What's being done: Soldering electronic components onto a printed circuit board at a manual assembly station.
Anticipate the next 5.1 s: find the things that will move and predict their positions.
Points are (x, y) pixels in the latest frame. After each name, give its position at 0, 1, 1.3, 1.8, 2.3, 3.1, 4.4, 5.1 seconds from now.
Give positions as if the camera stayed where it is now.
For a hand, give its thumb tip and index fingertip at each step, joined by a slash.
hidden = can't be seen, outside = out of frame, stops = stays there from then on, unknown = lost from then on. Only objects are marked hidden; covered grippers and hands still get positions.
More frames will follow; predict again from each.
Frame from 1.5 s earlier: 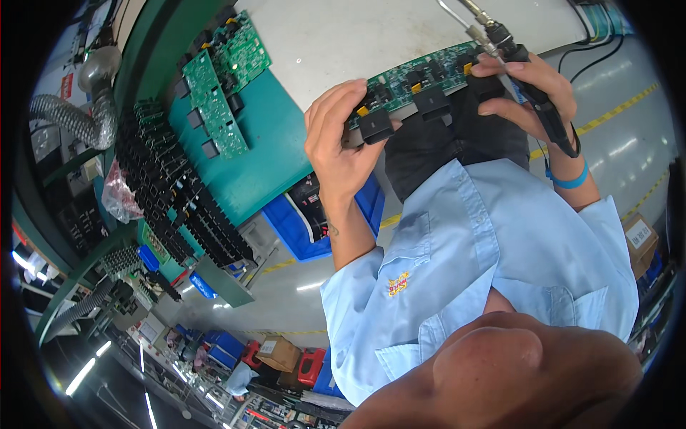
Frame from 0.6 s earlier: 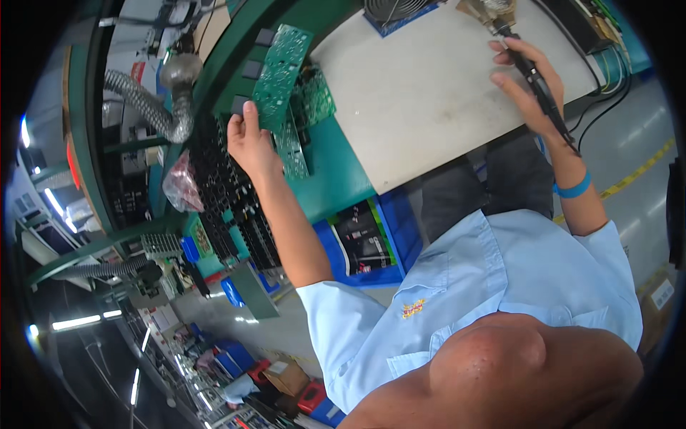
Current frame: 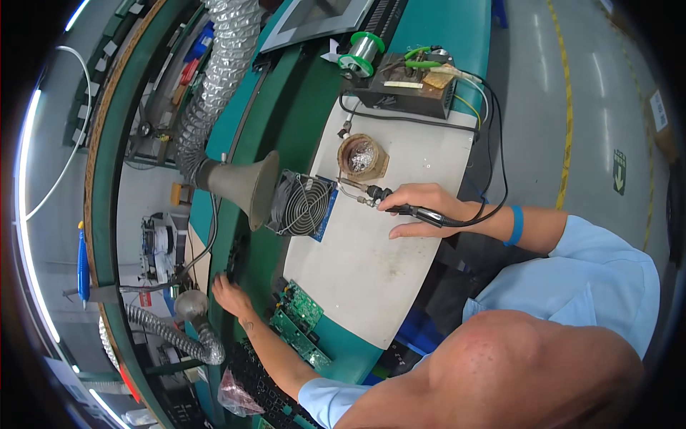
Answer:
black soldering iron with solder feed tube: (402, 206) (397, 201) (395, 199) (397, 213) (407, 216) (410, 221) (418, 216) (419, 223)
green circuit board with three black connectors: (235, 261) (251, 252) (251, 252) (251, 252) (251, 252) (251, 252) hidden hidden
green circuit board with three black connectors: (297, 340) (293, 324) (296, 328) (399, 274) (383, 277) (397, 257) (396, 258) (393, 276)
left hand: (230, 276)/(225, 269) (301, 318)/(267, 320) (309, 313)/(271, 311) (399, 255)/(353, 245) (382, 288)/(361, 288) (399, 290)/(380, 257) (401, 292)/(369, 256) (411, 306)/(368, 298)

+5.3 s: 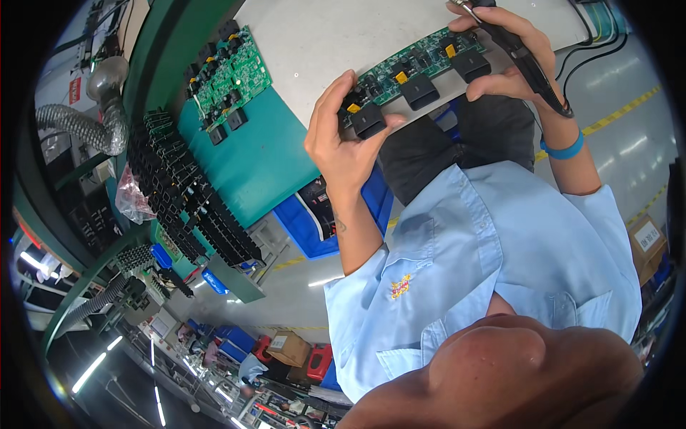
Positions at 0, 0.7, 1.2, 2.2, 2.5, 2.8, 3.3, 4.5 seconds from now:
black soldering iron with solder feed tube: (506, 41) (511, 40) (516, 39) (507, 30) (509, 29) (512, 35) (522, 38) hidden
green circuit board with three black connectors: (407, 77) (416, 72) (413, 71) (396, 59) (395, 58) (397, 63) (439, 59) hidden
left hand: (398, 116)/(351, 77) (404, 112)/(373, 72) (401, 104)/(358, 58) (316, 66)/(324, 56) (320, 63)/(322, 54) (332, 67)/(329, 53) (419, 102)/(410, 59) unknown
right hand: (461, 95)/(473, 13) (469, 101)/(485, 9) (469, 96)/(480, 6) (455, 43)/outside (457, 45)/outside (460, 45)/(458, 1) (473, 44)/(480, 0) unknown

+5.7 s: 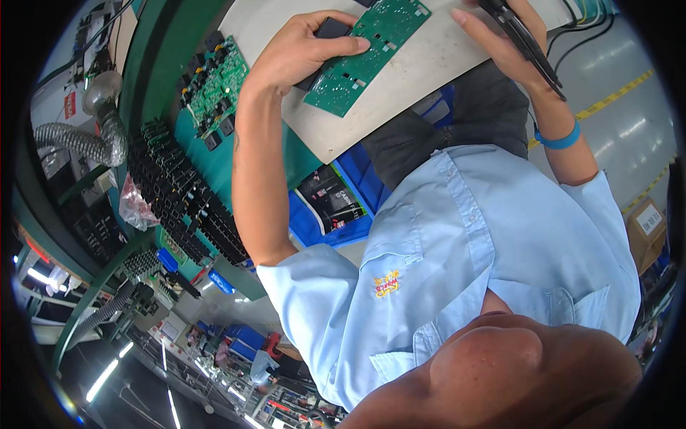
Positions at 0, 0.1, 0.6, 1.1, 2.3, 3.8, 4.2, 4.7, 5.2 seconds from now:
black soldering iron with solder feed tube: (512, 26) (501, 26) (496, 25) (502, 22) (439, 100) (518, 0) (509, 2) stops
green circuit board with three black connectors: (367, 51) (365, 51) (365, 48) (374, 58) (364, 54) (173, 13) (154, 1) hidden hidden
left hand: (366, 46)/(362, 30) (368, 44)/(363, 30) (335, 35)/(338, 24) (333, 113)/(313, 82) (324, 75)/(320, 75) (150, 58)/(159, 57) (211, 62)/(187, 59) (203, 52)/(186, 53) (206, 53)/(189, 59)
right hand: (454, 26)/outside (442, 28)/outside (453, 31)/(432, 4) (448, 24)/outside (438, 114)/(418, 100) outside stops

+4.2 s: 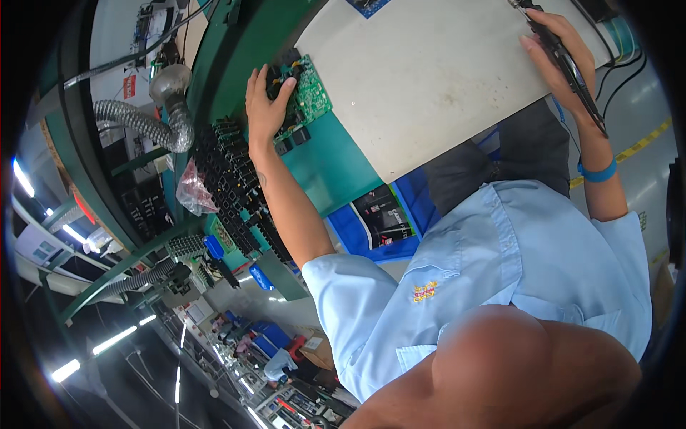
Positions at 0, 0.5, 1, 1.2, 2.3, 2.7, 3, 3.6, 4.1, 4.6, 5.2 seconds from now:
black soldering iron with solder feed tube: (549, 43) (550, 42) (550, 40) (550, 41) (547, 40) (546, 40) (546, 41) (547, 35) (548, 36) (445, 85) (479, 91)
green circuit board with white tape strip: (288, 89) (289, 89) (291, 87) (289, 91) (304, 112) (283, 91) (270, 94) (245, 119) (266, 120) (228, 157) (386, 109)
green circuit board with three black connectors: (309, 101) (309, 101) (309, 101) (309, 101) (317, 120) (310, 106) (308, 103) (301, 116) stops
left hand: (287, 76)/(263, 69) (280, 66)/(263, 63) (282, 67)/(265, 69) (280, 74)/(259, 75) (297, 135)/(292, 125) (264, 103)/(257, 88) (261, 111)/(251, 100) (229, 128)/(226, 125) (263, 119)/(249, 118) (224, 162)/(219, 160) (375, 119)/(358, 99)

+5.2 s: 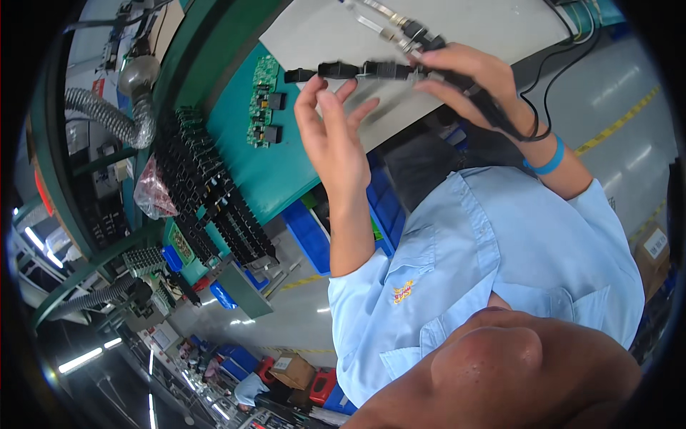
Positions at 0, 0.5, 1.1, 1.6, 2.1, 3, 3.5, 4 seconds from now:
black soldering iron with solder feed tube: (445, 66) (481, 42) (485, 46) (490, 46) (473, 37) (455, 70) (462, 76) (460, 94)
green circuit board with white tape strip: (352, 72) (391, 64) (394, 70) (395, 69) (379, 82) (391, 120) (395, 122) (395, 132)
left hand: (338, 96)/(320, 81) (352, 83)/(317, 69) (351, 89)/(316, 74) (353, 91)/(317, 76) (362, 106)/(295, 77) (409, 141)/(416, 113) (412, 143)/(421, 122) (414, 153)/(425, 143)
right hand: (429, 87)/(420, 58) (444, 33)/(444, 1) (447, 41)/(449, 7) (451, 44)/(453, 12) (445, 67)/(443, 17) (440, 111)/(442, 68) (447, 121)/(447, 77) (446, 137)/(448, 93)

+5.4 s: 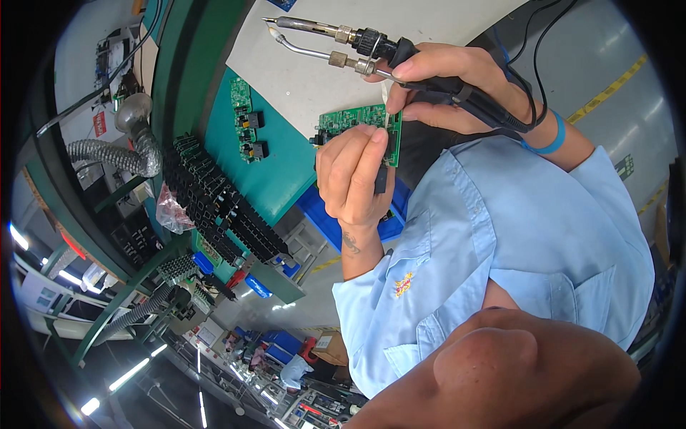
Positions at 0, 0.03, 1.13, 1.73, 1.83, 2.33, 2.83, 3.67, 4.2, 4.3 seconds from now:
black soldering iron with solder feed tube: (413, 70) (412, 69) (402, 87) (400, 99) (403, 92) (408, 75) (441, 68) (427, 73) stops
green circuit board with white tape strip: (360, 128) (360, 127) (358, 127) (358, 131) (358, 129) (357, 126) (325, 104) (332, 99) stops
left hand: (383, 142)/(388, 132) (383, 142)/(387, 132) (384, 144)/(385, 132) (384, 144)/(387, 134) (384, 143)/(387, 133) (382, 143)/(383, 131) (299, 93)/(267, 64) (304, 80)/(278, 51) unknown
right hand: (411, 114)/(393, 79) (411, 115)/(392, 80) (403, 125)/(389, 104) (401, 123)/(389, 116) (402, 124)/(390, 112) (410, 122)/(394, 83) (432, 103)/(425, 83) (423, 98)/(410, 92) stops

